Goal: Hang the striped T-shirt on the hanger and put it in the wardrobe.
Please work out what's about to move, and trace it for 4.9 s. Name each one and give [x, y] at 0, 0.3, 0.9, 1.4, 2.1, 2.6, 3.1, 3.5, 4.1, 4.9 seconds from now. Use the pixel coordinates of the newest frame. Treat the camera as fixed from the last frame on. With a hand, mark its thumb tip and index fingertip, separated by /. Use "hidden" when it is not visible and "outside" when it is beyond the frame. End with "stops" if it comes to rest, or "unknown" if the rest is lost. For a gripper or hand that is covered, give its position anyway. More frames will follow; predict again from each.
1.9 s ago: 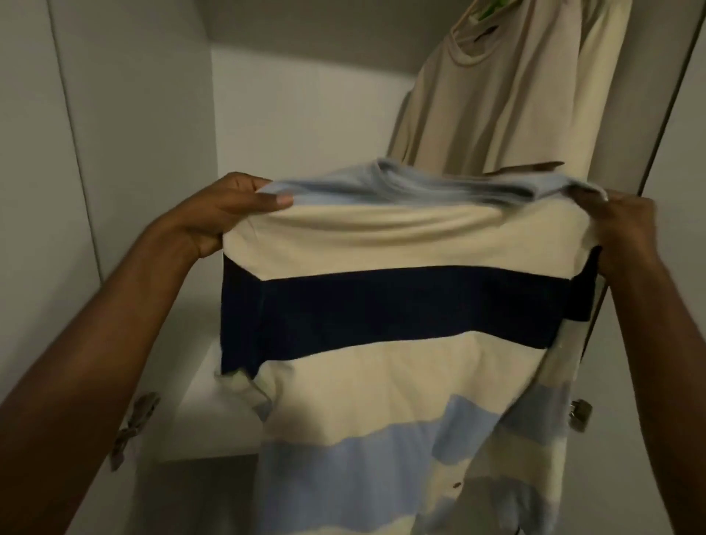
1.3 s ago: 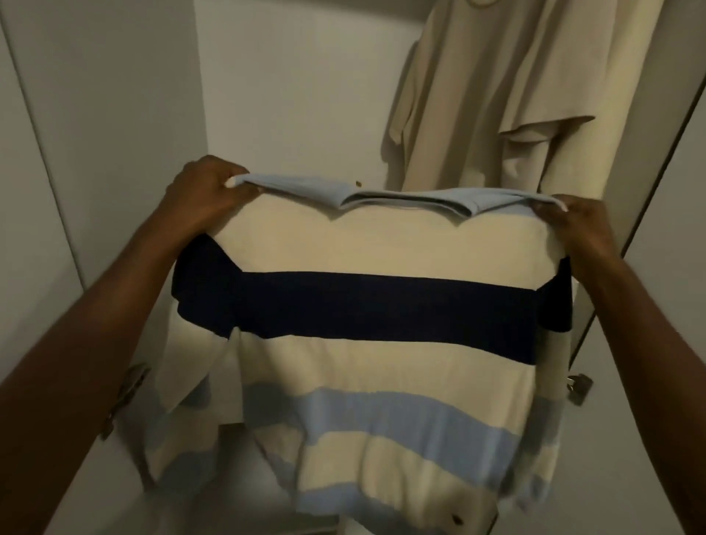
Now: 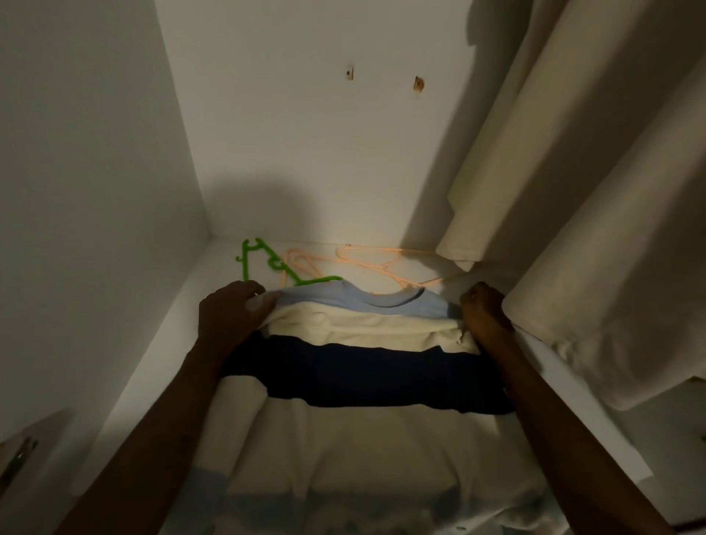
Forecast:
cream, navy and light blue striped T-shirt: [364, 430] [343, 429] [352, 424] [352, 424] [352, 424] [352, 424] [352, 424] [352, 424] [352, 424] [368, 419]
peach plastic hanger: [392, 263] [392, 263] [393, 233] [403, 236] [353, 196] [315, 212] [347, 213] [347, 258] [388, 267] [446, 195]
left hand: [274, 294]/[263, 294] [266, 288]/[254, 294] [263, 286]/[252, 287] [380, 298]/[367, 264] [341, 218]/[323, 221] [274, 194]/[275, 191] [296, 238]/[295, 249] [280, 277]/[289, 280] [326, 255]/[321, 249] [383, 314]/[375, 291]
right hand: [469, 296]/[469, 296] [428, 288]/[429, 280] [418, 232]/[421, 238] [422, 237]/[420, 235] [357, 224]/[364, 222] [285, 220]/[279, 221] [309, 220]/[297, 220] [387, 266]/[382, 263] [409, 274]/[408, 247] [470, 183]/[462, 188]

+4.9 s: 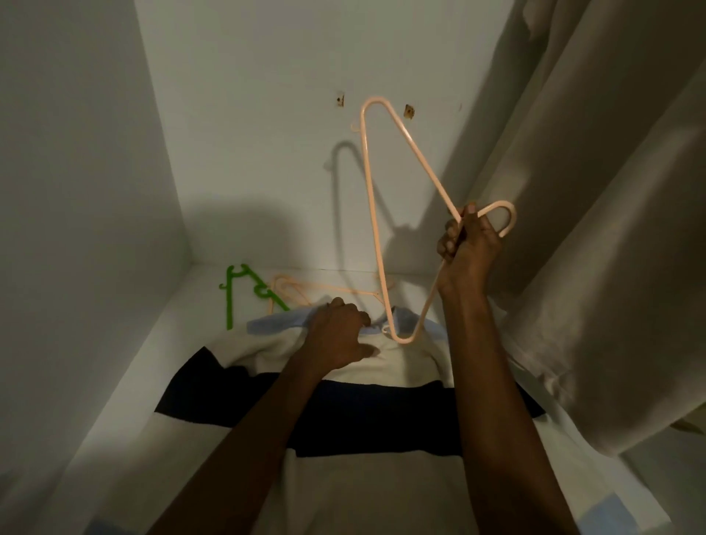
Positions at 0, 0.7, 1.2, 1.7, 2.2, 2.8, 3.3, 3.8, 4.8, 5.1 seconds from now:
cream, navy and light blue striped T-shirt: [364, 469] [363, 470] [360, 467] [364, 462] [363, 462] [370, 467] [368, 468] [368, 475] [381, 482] [393, 490]
peach plastic hanger: [441, 221] [419, 209] [410, 214] [395, 252] [402, 271] [442, 288] [434, 309] [390, 307] [391, 304] [397, 295]
left hand: [377, 345]/[368, 320] [364, 342]/[358, 327] [362, 337]/[369, 330] [363, 310]/[365, 303] [350, 292]/[348, 285] [329, 329]/[320, 316] [314, 312]/[321, 299] [314, 307]/[329, 303] [367, 323]/[352, 323] [365, 320]/[363, 305]
right hand: [466, 209]/[458, 213] [441, 198]/[432, 201] [429, 202]/[419, 209] [405, 229]/[401, 237] [413, 259]/[410, 261] [444, 270]/[447, 281] [425, 297]/[439, 320] [382, 294]/[388, 312] [414, 345]/[408, 328] [439, 343]/[430, 332]

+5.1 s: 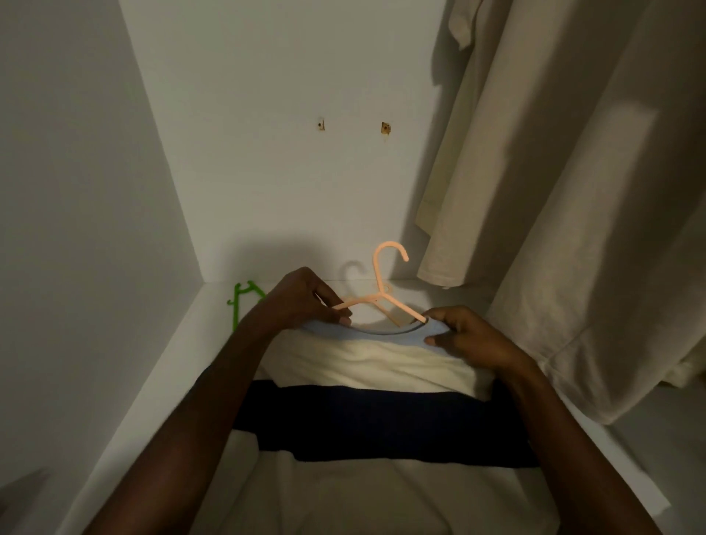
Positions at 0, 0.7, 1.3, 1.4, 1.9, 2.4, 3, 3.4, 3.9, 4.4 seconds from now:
cream, navy and light blue striped T-shirt: [370, 472] [367, 475] [366, 495] [366, 515] outside outside outside outside outside [528, 344]
peach plastic hanger: [381, 298] [384, 293] [371, 236] [378, 224] [364, 227] [334, 232] [496, 216] [532, 181] outside hidden
left hand: [349, 322]/[348, 309] [325, 325]/[322, 313] [355, 264]/[299, 276] [351, 264]/[303, 265] [337, 247]/[291, 244] [313, 260]/[250, 263] [169, 401]/[184, 359] [191, 294]/[189, 265] [269, 194]/[213, 245] outside
right hand: [425, 340]/[416, 331] [444, 323]/[437, 303] [450, 286]/[441, 249] [459, 291]/[442, 247] [471, 291]/[455, 264] [468, 325]/[485, 335] outside outside unknown

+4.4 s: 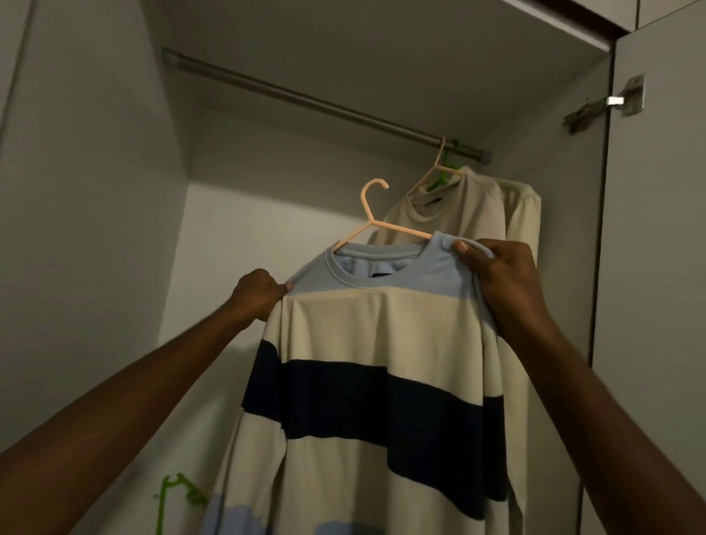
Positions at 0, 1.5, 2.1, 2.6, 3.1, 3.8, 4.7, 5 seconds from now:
cream, navy and light blue striped T-shirt: [370, 458] [395, 306] [396, 318] [403, 320] [412, 323] [405, 344] stops
peach plastic hanger: [373, 224] [402, 152] [409, 162] [411, 169] [421, 172] [419, 176] hidden hidden
left hand: [292, 285]/[273, 304] [360, 198]/[347, 208] [363, 211]/[353, 217] [414, 188]/[413, 174] [439, 182]/[428, 162] [394, 231]/[369, 209] [371, 531]/[357, 465] outside
right hand: [460, 241]/[449, 251] [437, 152]/[449, 164] [442, 164]/[448, 177] [458, 174]/[461, 185] [457, 178]/[465, 190] [449, 269]/[464, 229] outside/[437, 510] outside

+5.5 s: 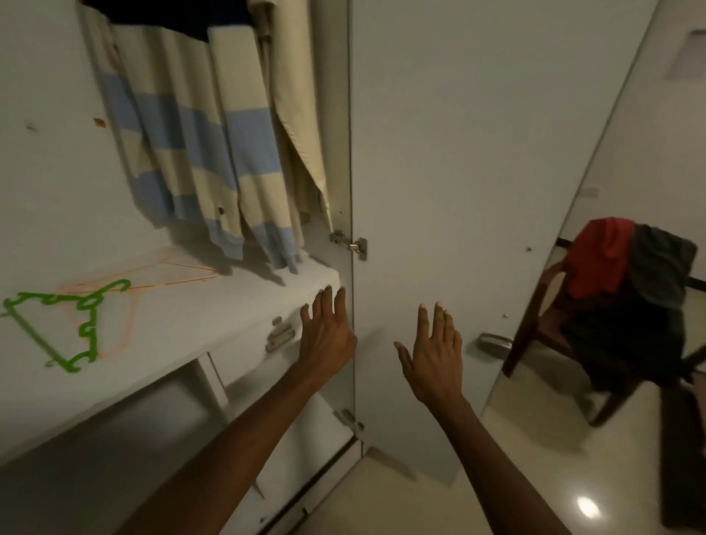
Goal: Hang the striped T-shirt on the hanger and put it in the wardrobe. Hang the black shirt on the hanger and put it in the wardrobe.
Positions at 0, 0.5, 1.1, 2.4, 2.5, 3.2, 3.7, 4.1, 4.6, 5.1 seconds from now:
black shirt: [623, 342] [623, 342] [623, 342] [623, 342] [623, 342] [623, 342] [623, 342] [620, 335] [627, 313] [593, 281]
left hand: [358, 338]/[345, 294] [517, 422]/[500, 381] [615, 441]/[593, 399] [626, 313]/[610, 298] [625, 309]/[608, 295] [591, 295]/[578, 286] [584, 326]/[573, 318] [604, 308]/[600, 326] [608, 282]/[615, 289] [606, 235]/[596, 246]
right hand: [404, 344]/[432, 313] [557, 450]/[593, 430] [672, 477]/[704, 465] [675, 322]/[693, 316] [675, 317]/[690, 312] [633, 328]/[646, 325] [643, 348]/[645, 346] [640, 306]/[636, 310] [634, 259]/[623, 269] [628, 236]/[616, 239]

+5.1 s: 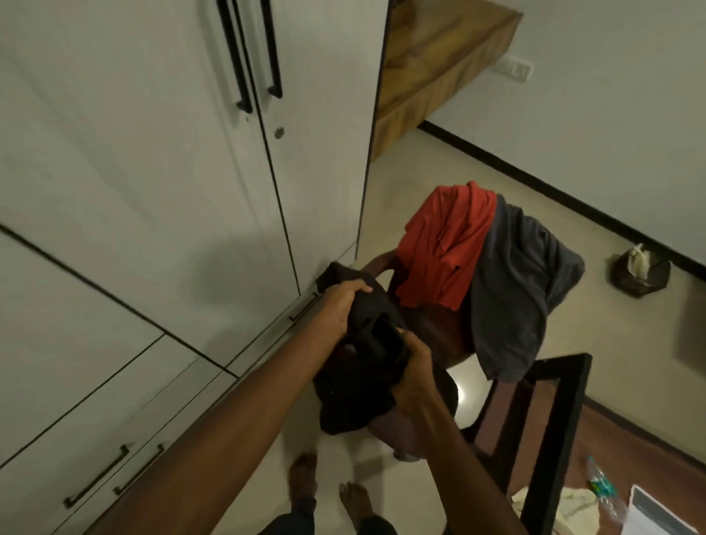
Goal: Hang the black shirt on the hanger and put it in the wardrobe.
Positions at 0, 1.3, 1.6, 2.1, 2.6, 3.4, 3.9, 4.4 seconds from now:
black shirt: [362, 355] outside hidden hidden hidden hidden hidden hidden

